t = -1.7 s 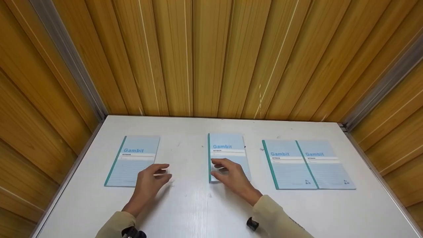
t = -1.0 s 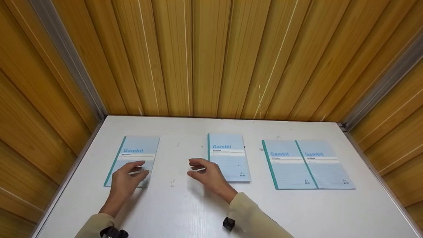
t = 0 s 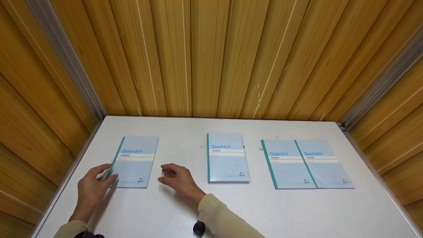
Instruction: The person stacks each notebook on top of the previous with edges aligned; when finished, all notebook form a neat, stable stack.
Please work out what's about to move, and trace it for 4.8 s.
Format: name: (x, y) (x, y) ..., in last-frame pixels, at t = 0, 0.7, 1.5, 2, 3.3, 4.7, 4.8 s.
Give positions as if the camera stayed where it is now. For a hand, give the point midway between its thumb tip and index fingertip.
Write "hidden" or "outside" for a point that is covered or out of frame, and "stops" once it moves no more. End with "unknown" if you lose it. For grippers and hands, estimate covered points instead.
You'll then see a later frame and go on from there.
light blue notebook with green spine: (133, 161) (133, 161) (134, 161) (134, 161) (138, 162) (161, 155) (164, 155)
left hand: (116, 175) (112, 180) (114, 180) (115, 179) (118, 180) (142, 173) (145, 173)
right hand: (163, 176) (153, 183) (152, 185) (155, 182) (160, 176) (182, 172) (184, 172)

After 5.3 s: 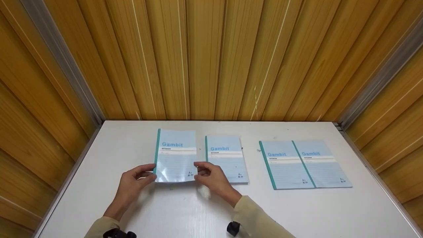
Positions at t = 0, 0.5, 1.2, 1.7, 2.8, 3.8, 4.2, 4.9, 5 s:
light blue notebook with green spine: (176, 155) (191, 154) (208, 155) (216, 155) (225, 156) stops
left hand: (158, 173) (174, 172) (192, 173) (202, 172) (213, 176) stops
right hand: (197, 173) (213, 173) (229, 173) (237, 173) (248, 174) (248, 178) stops

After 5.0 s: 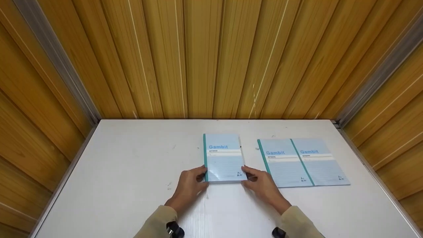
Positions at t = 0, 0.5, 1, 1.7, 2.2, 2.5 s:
left hand: (211, 178) (211, 178) (210, 177) (211, 177) (212, 177) (218, 173)
right hand: (246, 178) (246, 177) (246, 178) (246, 178) (249, 176) (256, 172)

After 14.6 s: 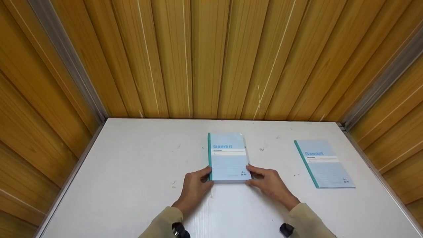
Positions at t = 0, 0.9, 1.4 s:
right hand: (250, 177) (251, 178) (261, 175)

